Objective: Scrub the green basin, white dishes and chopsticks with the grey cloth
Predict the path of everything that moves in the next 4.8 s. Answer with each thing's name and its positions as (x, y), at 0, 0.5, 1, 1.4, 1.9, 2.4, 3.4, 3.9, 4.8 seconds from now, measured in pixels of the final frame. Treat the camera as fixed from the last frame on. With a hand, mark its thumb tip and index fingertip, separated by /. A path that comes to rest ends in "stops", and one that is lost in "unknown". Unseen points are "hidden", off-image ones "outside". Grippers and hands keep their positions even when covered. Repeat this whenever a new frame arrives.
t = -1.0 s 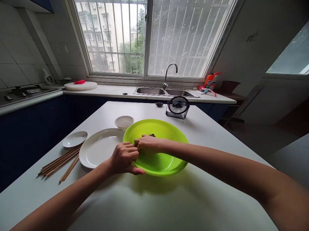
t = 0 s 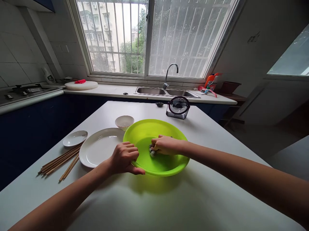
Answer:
green plastic basin: (156, 147) (156, 147) (156, 147) (157, 147) (156, 146) (155, 143) (155, 135) (155, 125) (150, 127)
grey cloth: (155, 150) (159, 163) (166, 148) (167, 154) (206, 130) (197, 147) (208, 157) stops
left hand: (146, 175)/(131, 163) (146, 176)/(131, 163) (147, 175)/(133, 163) (148, 175)/(133, 163) (145, 173)/(132, 163) (141, 161)/(132, 156) (138, 124)/(126, 136) (129, 115)/(127, 133) (128, 130)/(139, 123)
right hand: (156, 152)/(156, 153) (159, 165)/(158, 164) (168, 150)/(164, 152) (163, 154)/(158, 153) (192, 124)/(187, 122) (194, 145)/(188, 145) (179, 137)/(177, 130) (179, 124)/(185, 115) (157, 141)/(161, 119)

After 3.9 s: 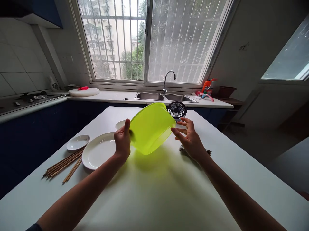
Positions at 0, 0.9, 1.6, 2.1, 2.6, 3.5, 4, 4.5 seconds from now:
green plastic basin: (151, 128) (147, 131) (149, 134) (151, 137) (152, 136) (152, 136) (150, 134) (148, 132)
grey cloth: (194, 153) (194, 153) (194, 153) (194, 153) (194, 153) (190, 148) (176, 132) (161, 129)
left hand: (128, 120)/(126, 136) (128, 133)/(137, 127) (138, 145)/(144, 154) (152, 155)/(153, 138) (148, 154)/(150, 138) (143, 150)/(146, 135) (139, 147)/(145, 139) (136, 144)/(143, 136)
right hand: (172, 127)/(178, 119) (152, 142)/(156, 123) (161, 130)/(156, 120) (158, 132)/(151, 123) (175, 135)/(171, 124) (187, 147)/(184, 143) (179, 134)/(175, 126) (164, 135)/(157, 130)

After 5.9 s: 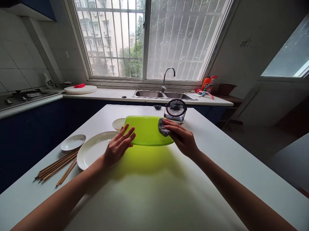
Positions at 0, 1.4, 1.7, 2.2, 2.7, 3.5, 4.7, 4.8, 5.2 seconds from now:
grey cloth: (166, 128) (162, 131) (164, 128) (163, 135) (166, 133) (164, 141) (166, 141) (165, 143) (164, 145)
left hand: (132, 144)/(137, 135) (140, 148)/(146, 140) (137, 148)/(143, 139) (136, 145)/(141, 136) (133, 143)/(138, 134) (145, 148)/(149, 132) (130, 145)/(135, 133) (129, 146)/(135, 135) (139, 152)/(141, 138)
right hand: (169, 132)/(163, 127) (165, 136)/(159, 129) (165, 133)/(160, 126) (167, 140)/(160, 135) (169, 140)/(163, 132) (165, 151)/(159, 142) (167, 150)/(160, 142) (166, 152)/(159, 144) (166, 158)/(157, 150)

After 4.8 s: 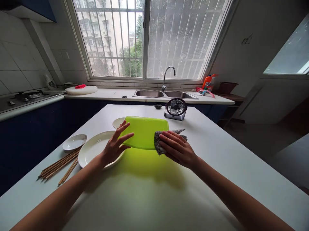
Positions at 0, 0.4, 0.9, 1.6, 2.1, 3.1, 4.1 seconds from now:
grey cloth: (164, 141) (162, 143) (163, 139) (165, 144) (171, 128) (167, 140) (167, 142)
left hand: (129, 145)/(134, 134) (138, 151)/(140, 137) (137, 150)/(144, 140) (134, 150)/(141, 139) (131, 150)/(138, 141) (140, 147)/(144, 130) (137, 148)/(142, 134)
right hand: (165, 150)/(158, 143) (164, 156)/(156, 149) (166, 147)/(159, 139) (167, 154)/(159, 147) (173, 132)/(168, 125) (168, 149)/(163, 141) (169, 152)/(164, 143)

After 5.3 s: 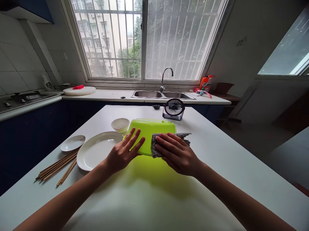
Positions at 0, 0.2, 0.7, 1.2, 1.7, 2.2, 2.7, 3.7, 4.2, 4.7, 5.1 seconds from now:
grey cloth: (162, 144) (164, 131) (160, 142) (165, 129) (169, 133) (165, 138) (162, 142) (163, 137) (160, 142) (168, 129) (165, 140)
left hand: (140, 150)/(146, 138) (140, 151)/(146, 140) (135, 147)/(141, 136) (130, 146)/(135, 135) (128, 145)/(131, 133) (126, 145)/(131, 132) (135, 151)/(138, 136) (137, 151)/(143, 147) (134, 149)/(134, 151) (131, 147)/(132, 148) (128, 145)/(129, 146)
right hand: (165, 156)/(155, 144) (167, 141)/(161, 129) (164, 152)/(154, 144) (170, 138)/(165, 128) (173, 141)/(169, 131) (166, 150)/(162, 138) (159, 154)/(154, 147) (165, 147)/(160, 137) (163, 151)/(155, 143) (172, 138)/(169, 128) (164, 153)/(160, 141)

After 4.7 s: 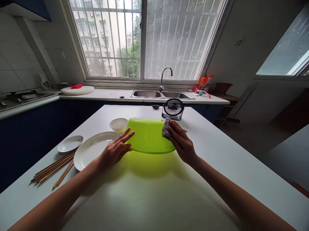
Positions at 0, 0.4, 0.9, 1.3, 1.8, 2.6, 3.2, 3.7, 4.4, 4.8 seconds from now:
grey cloth: (168, 129) (164, 141) (160, 144) (159, 146) (164, 137) (165, 138) (163, 142) (161, 144) (160, 146) (167, 135)
left hand: (130, 148)/(130, 149) (126, 146)/(128, 147) (140, 153)/(141, 137) (136, 151)/(143, 140) (131, 148)/(143, 143) (126, 146)/(134, 138) (137, 150)/(141, 135) (133, 148)/(142, 136) (129, 146)/(141, 139) (127, 146)/(138, 142)
right hand: (172, 138)/(169, 128) (164, 154)/(160, 142) (161, 153)/(154, 147) (160, 160)/(153, 149) (166, 146)/(161, 138) (167, 149)/(163, 138) (163, 152)/(157, 143) (162, 156)/(156, 146) (163, 156)/(154, 149) (170, 143)/(168, 134)

